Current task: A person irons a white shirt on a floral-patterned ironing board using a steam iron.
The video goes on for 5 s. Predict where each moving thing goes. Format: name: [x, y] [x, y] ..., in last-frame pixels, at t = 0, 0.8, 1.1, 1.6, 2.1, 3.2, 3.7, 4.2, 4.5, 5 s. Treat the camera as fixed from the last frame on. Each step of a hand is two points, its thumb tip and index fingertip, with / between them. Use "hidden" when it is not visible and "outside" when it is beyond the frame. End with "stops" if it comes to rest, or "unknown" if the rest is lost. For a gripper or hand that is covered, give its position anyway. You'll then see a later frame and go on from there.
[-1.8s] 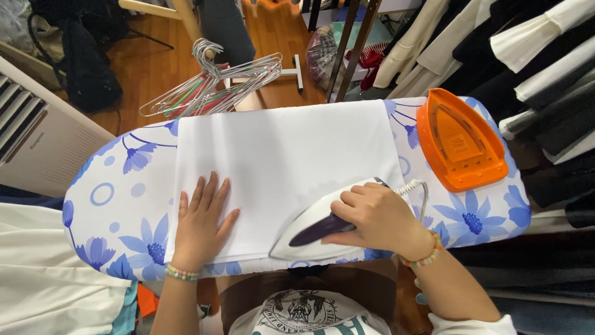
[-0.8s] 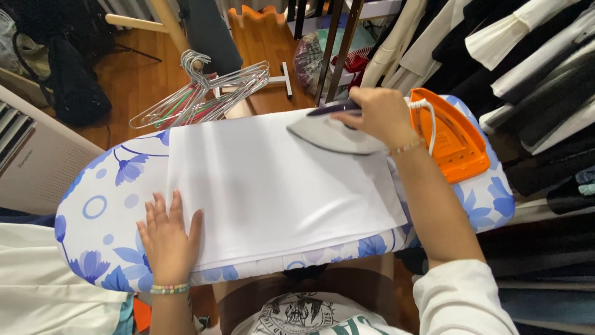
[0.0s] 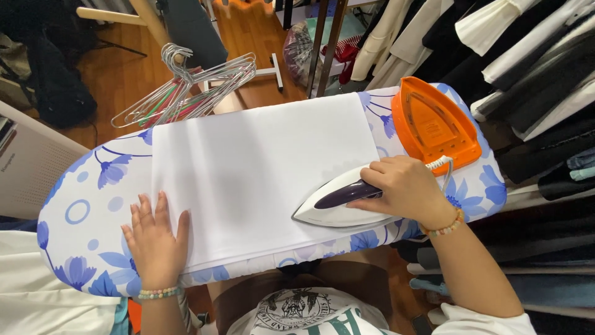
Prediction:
white and purple steam iron: [350, 198] [353, 208] [354, 213] [356, 191] [349, 123] [360, 180] [366, 192] [364, 196] [368, 204] [355, 200]
right hand: [347, 199]/[372, 184] [352, 217]/[373, 196] [353, 225]/[376, 204] [355, 189]/[384, 176] [336, 110]/[369, 104] [360, 178]/[389, 165] [371, 181]/[390, 177] [387, 172]/[390, 178] [384, 184]/[388, 188] [376, 178]/[379, 184]

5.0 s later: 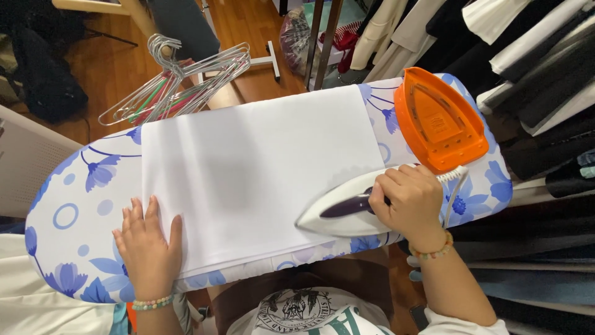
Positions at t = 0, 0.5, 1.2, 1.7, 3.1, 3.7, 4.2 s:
white and purple steam iron: [355, 205] [343, 202] [334, 215] [330, 217] [351, 211] [364, 211] [374, 200]
left hand: [180, 220]/[152, 201] [179, 219]/[151, 200] [179, 220]/[152, 202] [180, 220]/[152, 201] [178, 221]/[152, 203] [244, 222]/[230, 186] [273, 226]/[258, 187]
right hand: [378, 181]/[380, 188] [366, 177]/[370, 185] [347, 195]/[353, 200] [345, 197]/[348, 200] [373, 190]/[373, 190] [361, 205]/[390, 199] [365, 187]/[403, 195]

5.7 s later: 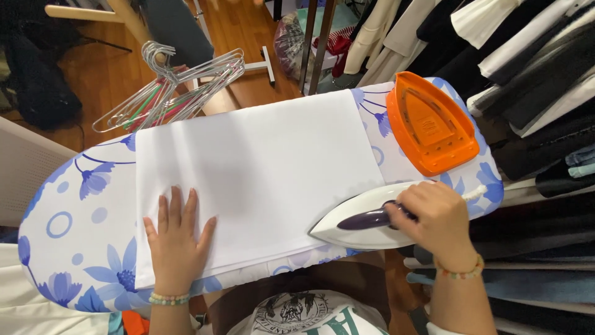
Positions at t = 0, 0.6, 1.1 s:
white and purple steam iron: [370, 218] [453, 130] [435, 114]
right hand: [387, 204]/[399, 208] [459, 108]/[491, 113] [447, 85]/[475, 84]

